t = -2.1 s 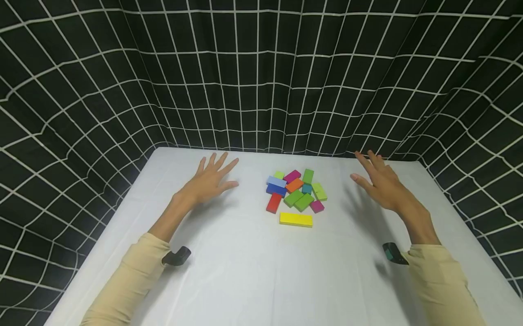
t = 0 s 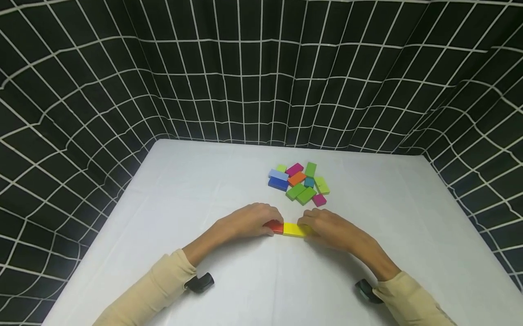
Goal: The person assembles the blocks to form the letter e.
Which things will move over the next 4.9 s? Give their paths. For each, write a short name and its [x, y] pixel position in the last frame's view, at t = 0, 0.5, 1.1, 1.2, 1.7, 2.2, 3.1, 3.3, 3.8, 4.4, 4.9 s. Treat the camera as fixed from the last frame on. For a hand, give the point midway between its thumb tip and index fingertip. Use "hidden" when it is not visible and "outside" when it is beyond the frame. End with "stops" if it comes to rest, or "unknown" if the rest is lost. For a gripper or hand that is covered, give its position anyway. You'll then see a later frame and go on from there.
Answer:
left hand: [283, 230] [285, 232] [290, 233] [291, 232] [292, 232] [294, 232] [293, 233] [290, 234] [289, 251] stops
right hand: [309, 235] [308, 236] [307, 237] [307, 237] [304, 236] [304, 236] [303, 235] [311, 220] [320, 192] [312, 198] [310, 198]

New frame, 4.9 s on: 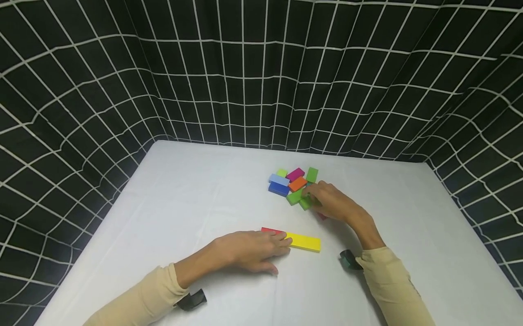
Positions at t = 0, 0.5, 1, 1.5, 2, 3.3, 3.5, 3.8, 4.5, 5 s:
green rectangular block: [306, 202] [308, 203] [313, 199] [313, 197] [314, 196] [313, 225] stops
right hand: [312, 205] [314, 205] [314, 200] [310, 198] [313, 197] [311, 228] [310, 228] [310, 228] [310, 228] [308, 216]

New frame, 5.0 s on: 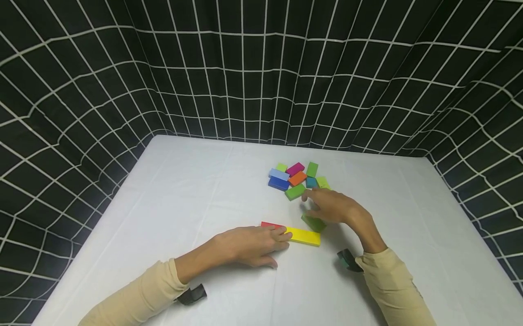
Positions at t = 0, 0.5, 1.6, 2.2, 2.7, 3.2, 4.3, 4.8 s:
green rectangular block: [295, 192] [296, 197] [288, 207] [290, 209] stops
right hand: [308, 210] [304, 199] [294, 208] [292, 210] [292, 210] [292, 210] [328, 190] [331, 191]

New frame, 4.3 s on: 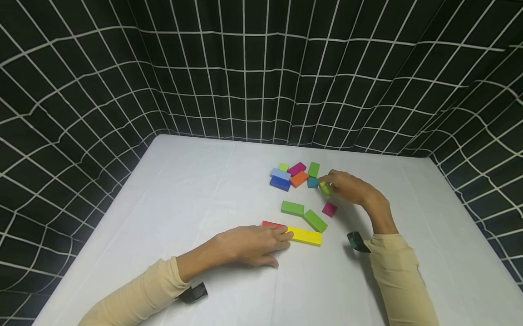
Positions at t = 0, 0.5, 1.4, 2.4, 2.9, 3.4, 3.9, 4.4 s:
lime green rectangular block: [325, 187] [329, 188] [312, 183] [266, 206] stops
right hand: [330, 190] [333, 191] [315, 188] [270, 210] stops

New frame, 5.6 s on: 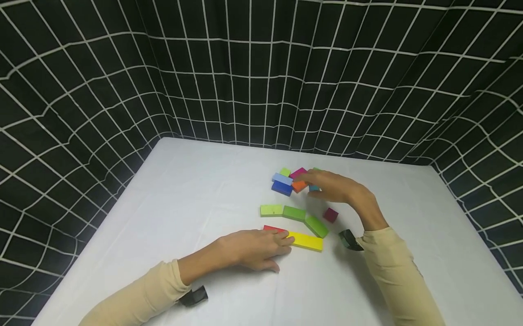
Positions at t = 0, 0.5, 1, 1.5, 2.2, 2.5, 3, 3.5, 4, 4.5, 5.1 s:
orange rectangular block: [300, 186] [300, 186] [298, 186] [298, 185] [296, 181] [281, 184] [244, 212] [245, 217] [245, 219] stops
right hand: [306, 191] [316, 191] [311, 190] [304, 187] [304, 182] [286, 187] [249, 216] [250, 222] [251, 223] [252, 224] [274, 205]

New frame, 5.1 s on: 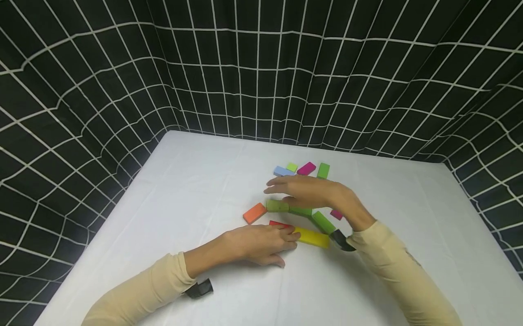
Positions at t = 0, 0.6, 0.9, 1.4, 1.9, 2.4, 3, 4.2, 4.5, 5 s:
small magenta square block: [337, 214] [337, 214] [337, 214] [337, 214] [337, 214] [337, 214] [337, 214] [308, 200] [276, 212] [263, 220]
left hand: [293, 258] [295, 257] [295, 257] [263, 216] [263, 218] [263, 219] [328, 201] [313, 206] [282, 218] [270, 225]
right hand: [281, 201] [340, 247] [338, 252] stops

